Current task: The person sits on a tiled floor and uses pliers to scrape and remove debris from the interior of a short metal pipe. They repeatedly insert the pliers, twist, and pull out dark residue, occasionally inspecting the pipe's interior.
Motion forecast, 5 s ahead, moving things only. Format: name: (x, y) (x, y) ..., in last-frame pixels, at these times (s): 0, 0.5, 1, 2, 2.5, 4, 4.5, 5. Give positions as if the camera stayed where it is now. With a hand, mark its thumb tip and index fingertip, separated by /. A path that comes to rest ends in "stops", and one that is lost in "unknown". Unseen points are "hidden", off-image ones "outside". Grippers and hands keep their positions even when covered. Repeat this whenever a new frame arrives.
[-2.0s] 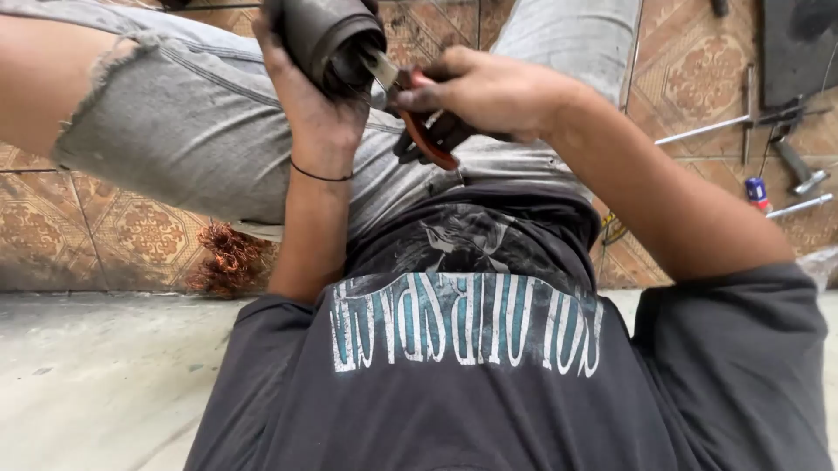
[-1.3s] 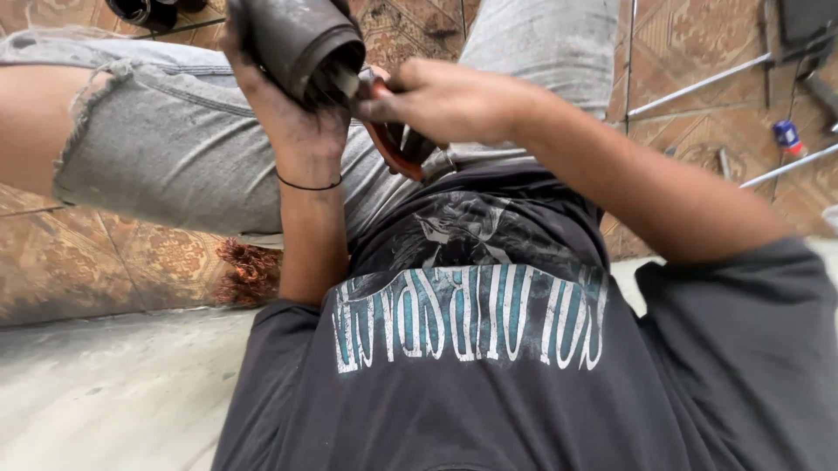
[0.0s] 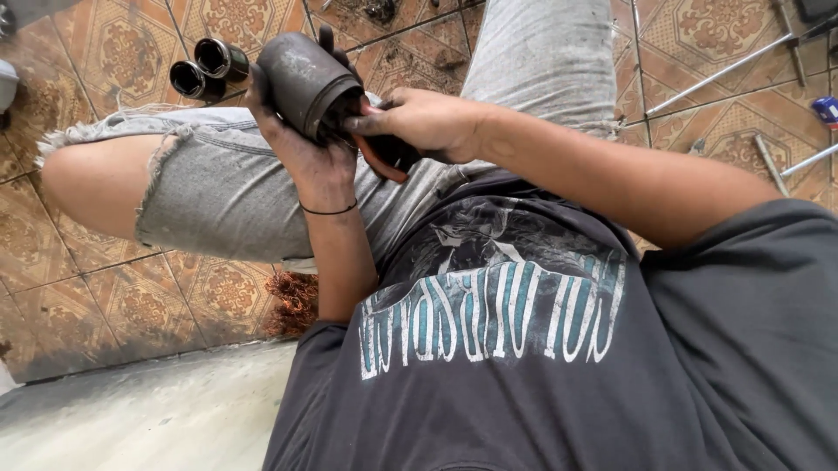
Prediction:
short dark metal pipe: (309, 84) (315, 91) (265, 95) (275, 94) (259, 99) (274, 95) (275, 101) (269, 95)
red-handled needle-nose pliers: (369, 139) (386, 154) (418, 185) (374, 144) (392, 147) (397, 170) (394, 122) (411, 163)
left hand: (253, 71)/(299, 36) (257, 74)/(315, 42) (204, 90)/(234, 50) (212, 101)/(233, 71) (201, 103)/(215, 71) (213, 89)/(225, 65) (215, 94)/(248, 48) (205, 91)/(231, 66)
right hand: (340, 123)/(392, 164) (369, 145)/(391, 180) (413, 201)/(440, 216) (372, 153)/(398, 176) (395, 160)/(411, 169) (410, 193)/(396, 167) (403, 146)/(386, 135) (421, 186)/(415, 162)

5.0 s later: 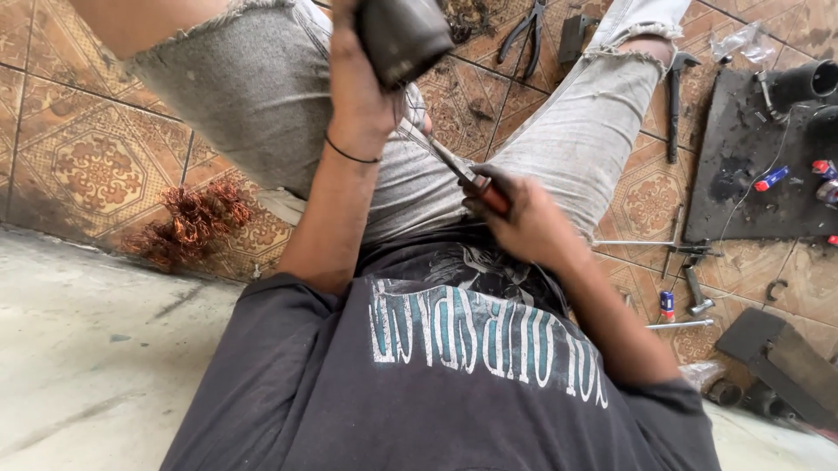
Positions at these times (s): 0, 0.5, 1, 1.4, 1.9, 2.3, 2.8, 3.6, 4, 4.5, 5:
short dark metal pipe: (403, 39) (428, 52) (422, 50) (429, 54) (426, 51) (435, 52) (439, 53) (433, 76) (463, 131) (478, 102) (475, 95)
red-handled needle-nose pliers: (474, 183) (501, 152) (488, 144) (478, 171) (485, 167) (487, 162) (478, 177) (488, 173) (595, 220) (519, 178) (513, 165)
left hand: outside (387, 7)/outside (376, 2)/outside (386, 2)/outside (379, 8)/outside (393, 7)/outside (390, 12)/outside (432, 95)/outside (485, 187)/(469, 88) (487, 137)/(481, 105) (513, 142)/(500, 133)
right hand: (476, 208)/(473, 184) (496, 170)/(482, 131) (483, 164)/(471, 129) (475, 198)/(471, 173) (481, 196)/(477, 175) (480, 184)/(472, 151) (472, 202)/(463, 171) (478, 193)/(475, 171) (581, 241)/(564, 194) (511, 193)/(529, 235) (490, 175)/(534, 222)

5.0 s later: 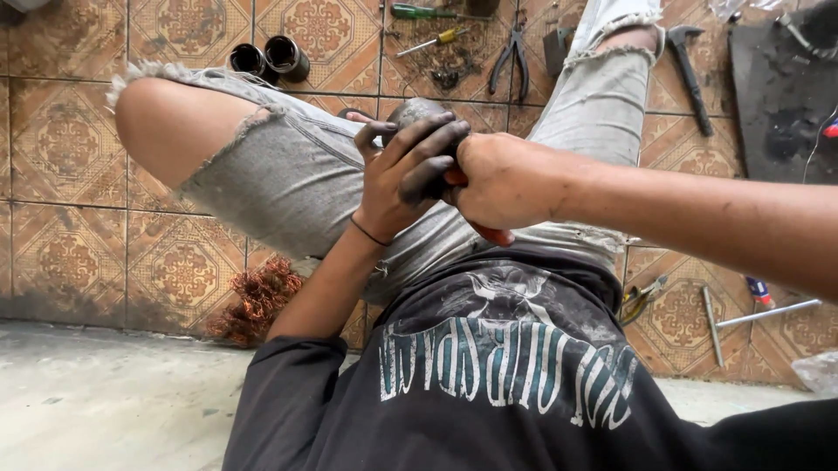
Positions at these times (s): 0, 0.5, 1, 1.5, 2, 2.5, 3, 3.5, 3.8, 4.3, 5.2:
short dark metal pipe: (422, 141) (414, 142) (447, 145) (450, 154) (433, 150) (406, 128) (405, 135) (405, 137) (406, 139) (406, 146) (472, 184)
red-handled needle-nose pliers: (466, 191) (460, 175) (559, 238) (531, 217) (482, 185) (490, 187) (461, 196) (472, 212) (469, 212) (447, 173) (545, 250)
left hand: (466, 171)/(453, 166) (449, 180)/(457, 155) (477, 156)/(471, 131) (477, 177)/(457, 156) (470, 177)/(472, 157) (442, 142)/(418, 103) (447, 152)/(416, 145) (450, 158)/(426, 156) (448, 164)/(428, 159) (443, 176)/(409, 158) (513, 207)/(506, 205)
right hand: (452, 204)/(497, 237) (446, 189)/(465, 207) (556, 262)/(574, 272) (535, 240)/(541, 250) (459, 198)/(490, 205) (487, 215)/(521, 223) (444, 194)/(466, 216) (448, 188)/(472, 218) (447, 184)/(460, 209) (435, 184)/(463, 205) (523, 267)/(528, 269)

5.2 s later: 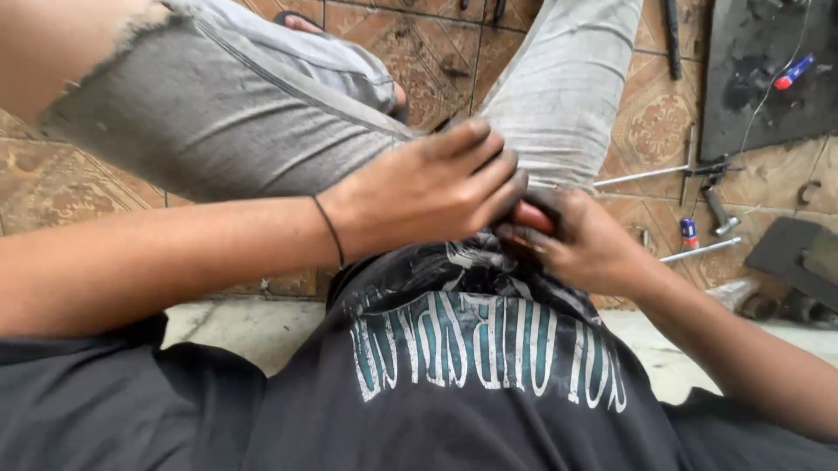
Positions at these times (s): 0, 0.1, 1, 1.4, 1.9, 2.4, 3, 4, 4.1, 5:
short dark metal pipe: (456, 141) (456, 145) (456, 167) (433, 121) (430, 121) (425, 130) (416, 124) (430, 142) (422, 146) (439, 168)
red-handled needle-nose pliers: (528, 216) (533, 246) (727, 158) (555, 142) (587, 129) (675, 75) (500, 132) outside outside (525, 145)
left hand: (505, 173)/(495, 169) (505, 207)/(497, 201) (459, 230)/(487, 132) (460, 165)/(452, 92) (458, 162)/(449, 97) (454, 164)/(448, 100) (452, 147)/(441, 96) (455, 174)/(463, 115) (448, 172)/(455, 115) (448, 222)/(482, 104)
right hand: (502, 234)/(507, 236) (507, 263)/(507, 258) (735, 196)/(713, 198) (551, 161)/(536, 161) (574, 141)/(560, 107) (677, 94)/(665, 105) (491, 142)/(490, 102) outside outside (507, 144)/(504, 117)

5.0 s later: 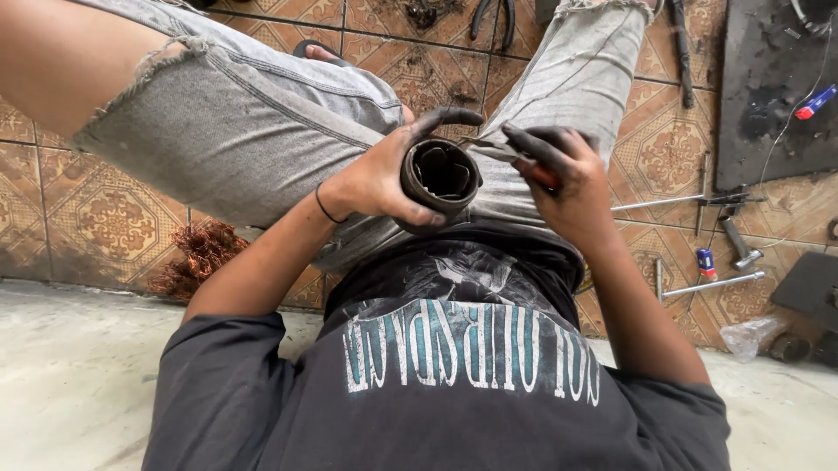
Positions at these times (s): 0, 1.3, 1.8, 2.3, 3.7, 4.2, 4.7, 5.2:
short dark metal pipe: (439, 182) (459, 189) (432, 167) (418, 146) (413, 148) (429, 179) (396, 251) (391, 274)
red-handled needle-nose pliers: (526, 164) (565, 177) (621, 208) (629, 131) (589, 188) (576, 200) (561, 214) (561, 214)
left hand: (445, 234)/(482, 123) (462, 234)/(483, 175) (444, 203)/(469, 151) (430, 145)/(441, 116) (433, 144)/(438, 115) (450, 206)/(462, 159) (379, 303)/(423, 254) (390, 341)/(439, 251)
right hand: (509, 163)/(506, 136) (571, 181)/(574, 168) (599, 207)/(608, 176) (618, 144)/(612, 138) (566, 217)/(576, 194) (474, 180)/(461, 132) (523, 239)/(499, 221) (509, 289)/(519, 289)

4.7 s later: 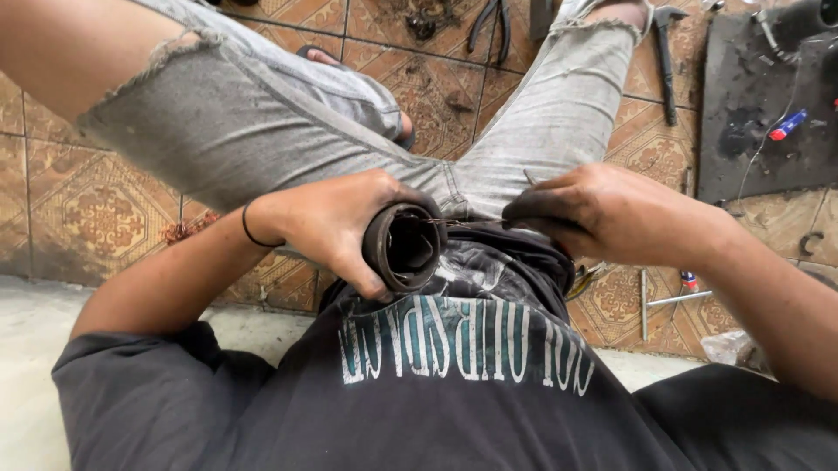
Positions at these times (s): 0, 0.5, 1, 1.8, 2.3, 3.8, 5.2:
short dark metal pipe: (403, 245) (401, 264) (432, 198) (393, 81) (379, 77) (365, 62) (366, 55)
left hand: (386, 294)/(429, 249) (399, 329)/(448, 243) (453, 252)/(457, 165) (378, 56)/(377, 38) (348, 37)/(375, 26) (334, 29)/(346, 25) (310, 16)/(351, 14)
right hand: (524, 237)/(501, 220) (511, 284)/(521, 285) (482, 230)/(486, 228) (585, 212)/(588, 176) (392, 121)/(397, 117) (391, 112)/(391, 96) (420, 106)/(416, 97)

